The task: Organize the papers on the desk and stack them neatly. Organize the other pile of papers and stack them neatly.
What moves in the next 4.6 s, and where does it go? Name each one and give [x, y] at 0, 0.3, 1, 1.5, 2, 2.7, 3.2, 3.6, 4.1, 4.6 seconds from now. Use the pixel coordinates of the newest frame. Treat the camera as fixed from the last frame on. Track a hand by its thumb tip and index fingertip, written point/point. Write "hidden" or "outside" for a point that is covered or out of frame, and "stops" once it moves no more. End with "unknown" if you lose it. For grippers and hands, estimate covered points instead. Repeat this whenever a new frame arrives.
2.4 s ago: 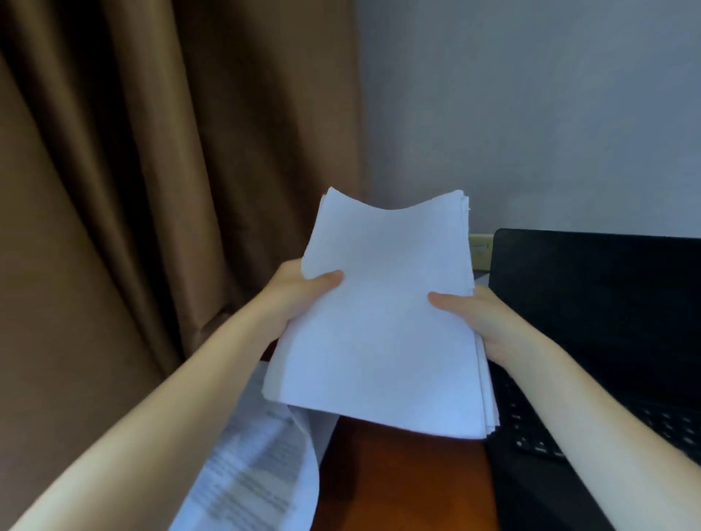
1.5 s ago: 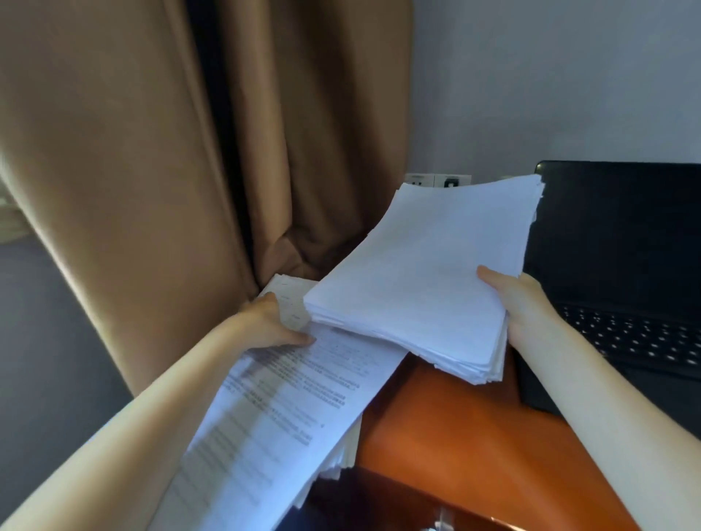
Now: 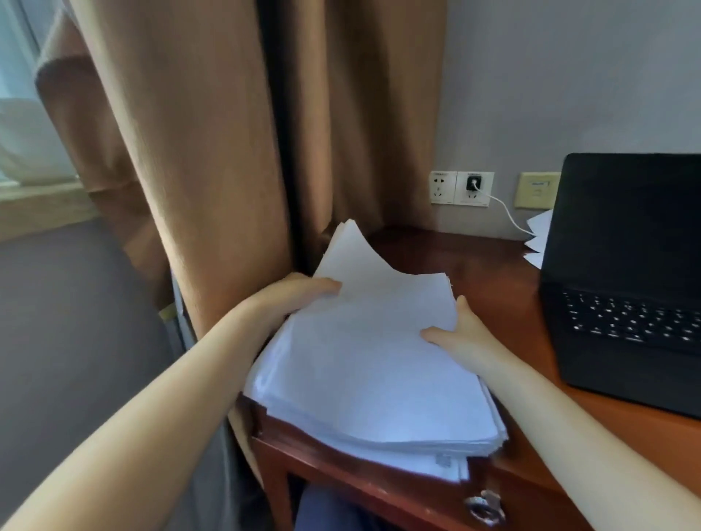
thick stack of white paper: [375, 356] [408, 327] [477, 203] [457, 223] [414, 310] [400, 296] [395, 286] [395, 286] [395, 286] hidden
left hand: [345, 294]/[331, 296] [371, 276]/[369, 266] [420, 144]/[390, 136] [397, 178]/[390, 175] [382, 260]/[356, 257] [371, 266]/[360, 258] [435, 263]/[435, 255] [559, 284]/[558, 287] outside outside
right hand: [415, 327]/[441, 295] [455, 290]/[483, 281] [521, 144]/[529, 115] [484, 198]/[484, 188] [455, 287]/[454, 284] [443, 269]/[458, 255] [461, 270]/[463, 263] [576, 282]/[564, 287] outside outside

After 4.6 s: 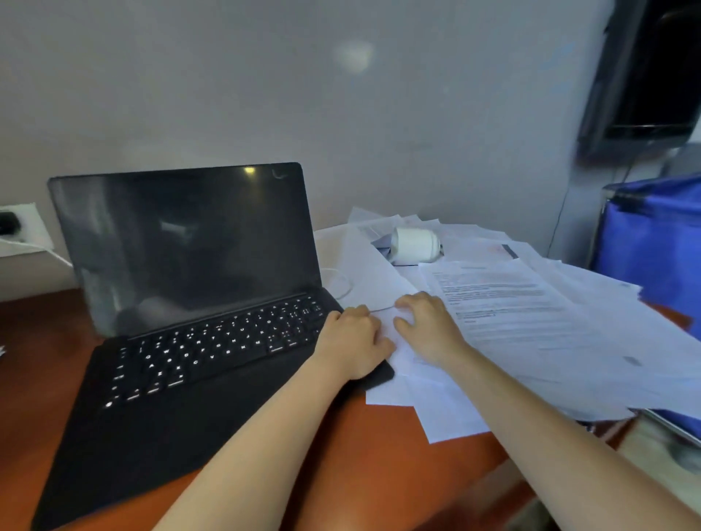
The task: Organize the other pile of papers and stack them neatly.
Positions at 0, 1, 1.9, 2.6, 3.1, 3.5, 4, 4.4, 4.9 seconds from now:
bundle of papers with yellow sticky tab: [359, 268] [348, 267] [410, 214] [418, 285] [441, 298] [443, 320] [433, 201] [436, 238] [353, 271]
left hand: [391, 337]/[373, 342] [366, 314]/[352, 331] [365, 313]/[352, 335] [362, 278]/[314, 282] [421, 287]/[378, 296] [391, 297]/[350, 264] [362, 204]/[366, 193] [389, 255]/[385, 234] [316, 290]/[322, 311]
right hand: [398, 323]/[396, 309] [367, 287]/[371, 287] [459, 256]/[453, 259] [499, 303]/[499, 287] [533, 310]/[530, 292] [509, 349]/[510, 319] [504, 230]/[497, 220] [475, 266]/[479, 248] [471, 341]/[471, 313]

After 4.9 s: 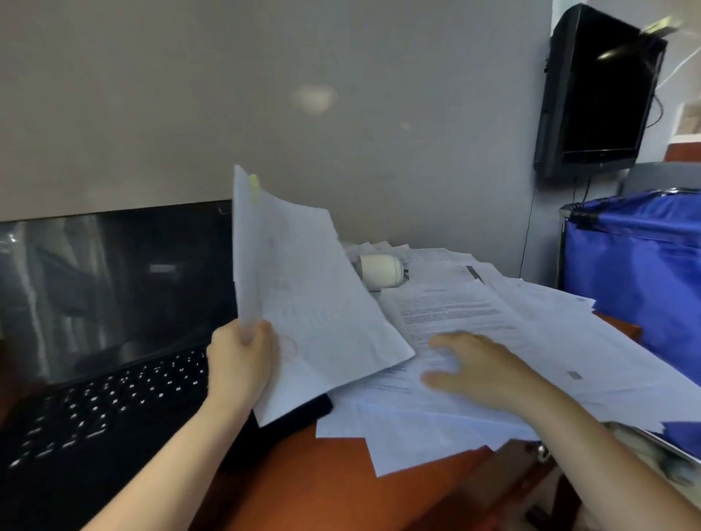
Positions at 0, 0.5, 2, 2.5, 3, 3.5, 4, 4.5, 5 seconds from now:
bundle of papers with yellow sticky tab: [307, 301] [289, 354] [251, 341] [236, 336] [300, 377] [316, 415] [334, 371] [340, 378] [331, 391]
printed sheet with table: [476, 334] [476, 334] [435, 345] [429, 352] [381, 324] [331, 399] [343, 360] [348, 368] hidden
sheet with gray stripe and red stamp: [451, 274] [451, 274] [451, 274] [451, 274] [451, 274] [451, 274] [451, 274] [470, 302] [349, 355]
left hand: [265, 323]/[271, 344] [239, 370]/[253, 370] [182, 373]/[198, 373] [173, 372]/[189, 367] [221, 374]/[237, 377] [266, 364]/[265, 368] [268, 338]/[272, 332] [269, 342]/[275, 337] [277, 334]/[276, 343]
right hand: [421, 366]/[423, 337] [418, 401]/[429, 378] [417, 397]/[403, 367] [402, 403]/[418, 402] [403, 324]/[413, 362] [329, 387]/[324, 390] [423, 322]/[437, 304] [442, 290]/[438, 303] [344, 389]/[351, 420]

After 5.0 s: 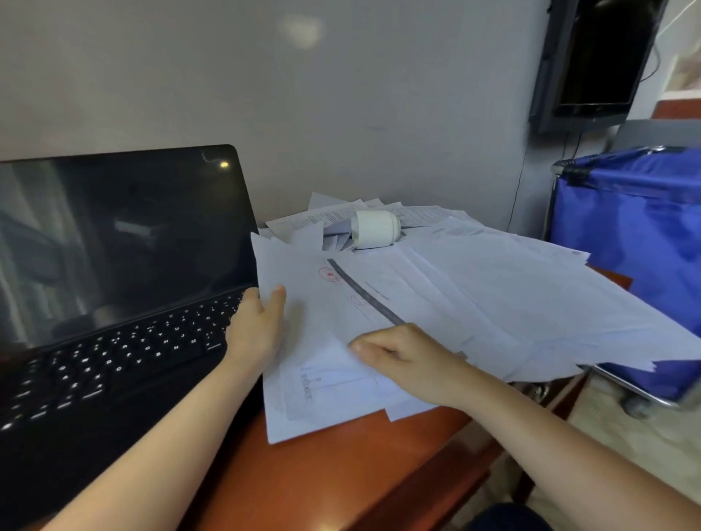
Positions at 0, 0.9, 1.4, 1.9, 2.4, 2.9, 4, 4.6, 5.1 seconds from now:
bundle of papers with yellow sticky tab: [334, 345] [343, 333] [343, 362] [357, 350] [356, 345] [329, 329] [313, 321] [314, 326] [321, 345]
sheet with gray stripe and red stamp: [356, 307] [363, 312] [361, 347] hidden hidden hidden hidden hidden hidden
blank white sheet: [471, 307] [487, 303] [391, 304] [380, 340] [368, 335] [335, 319] [320, 313] [318, 319] hidden
blank white sheet: hidden hidden hidden [502, 289] [502, 289] [487, 290] [466, 279] [437, 278] [362, 333]
left hand: [276, 289]/[274, 299] [281, 298]/[281, 286] [283, 305]/[288, 313] [298, 317]/[282, 297] [303, 304]/[284, 298] [265, 299]/[257, 291] [247, 298]/[249, 291] [246, 301]/[250, 300] [247, 280]/[255, 297]
right hand: [352, 340]/[360, 370] [480, 307]/[487, 299] [415, 301]/[429, 312] [431, 319]/[426, 304] [438, 343]/[451, 345] [472, 311]/[472, 304] [474, 296]/[486, 308] [486, 302]/[475, 294] [330, 329]/[351, 350]

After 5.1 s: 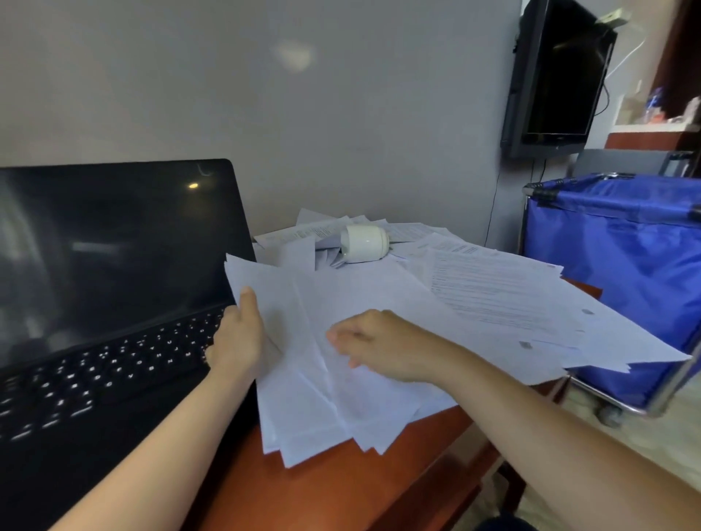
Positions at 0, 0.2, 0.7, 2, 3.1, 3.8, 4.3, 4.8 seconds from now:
bundle of papers with yellow sticky tab: [318, 356] [330, 354] [345, 341] [338, 364] [330, 366] [333, 351] [330, 354] [328, 356]
blank white sheet: [367, 339] [362, 342] [370, 323] [343, 346] [336, 353] hidden hidden hidden
printed text sheet: [498, 296] [498, 296] [498, 296] [498, 296] [377, 267] [336, 333] stops
left hand: [245, 291]/[250, 309] [267, 318]/[249, 312] [254, 299]/[262, 316] [282, 308]/[271, 316] [254, 313]/[257, 322] [259, 305]/[256, 297] [254, 306]/[255, 302] [252, 305]/[251, 301]
right hand: [332, 337]/[351, 359] [394, 316]/[401, 309] [429, 288]/[434, 298] [386, 306]/[372, 296] [402, 296]/[404, 320] [411, 329]/[425, 310] [440, 312]/[450, 318] [453, 306]/[455, 305]

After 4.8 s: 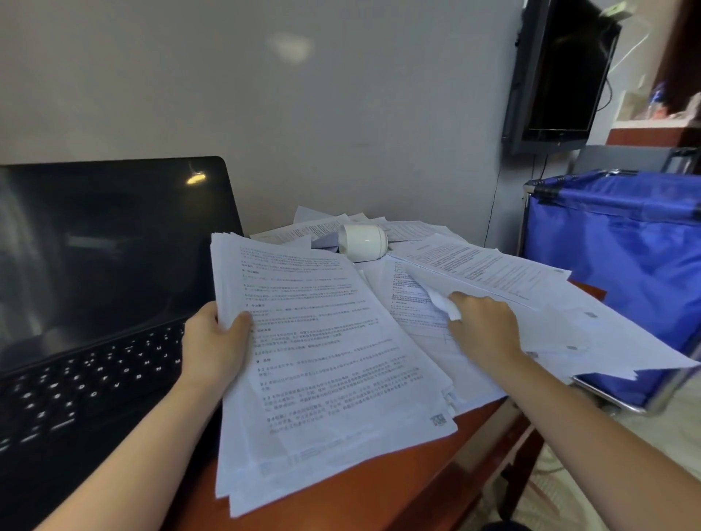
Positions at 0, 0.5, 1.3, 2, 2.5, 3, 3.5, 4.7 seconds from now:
bundle of papers with yellow sticky tab: [323, 361] [325, 383] [335, 363] [330, 359] [336, 376] [333, 370] [313, 360] [312, 382]
printed text sheet: [329, 345] [325, 377] hidden hidden hidden hidden hidden hidden
blank off-white sheet: [493, 312] [356, 307] [344, 340] [347, 344] hidden hidden hidden hidden
printed sheet with table: [487, 266] [487, 266] [487, 266] [412, 246] [359, 353] [336, 356] [321, 348] [310, 395]
printed sheet with table: hidden [464, 307] [464, 307] [464, 307] [464, 307] [464, 307] [464, 307] [343, 321]
left hand: [244, 309]/[243, 305] [244, 305]/[245, 313] [261, 311]/[251, 297] [259, 311]/[251, 298] [255, 319]/[254, 309] [254, 306]/[258, 319] [244, 304]/[248, 293] [240, 306]/[249, 321]
right hand: [453, 309]/[455, 308] [362, 334]/[359, 347] [430, 291]/[430, 282] [442, 285]/[429, 279] [316, 327]/[305, 302] [373, 329]/[375, 316] [415, 360]/[420, 310] [359, 359]/[368, 376]

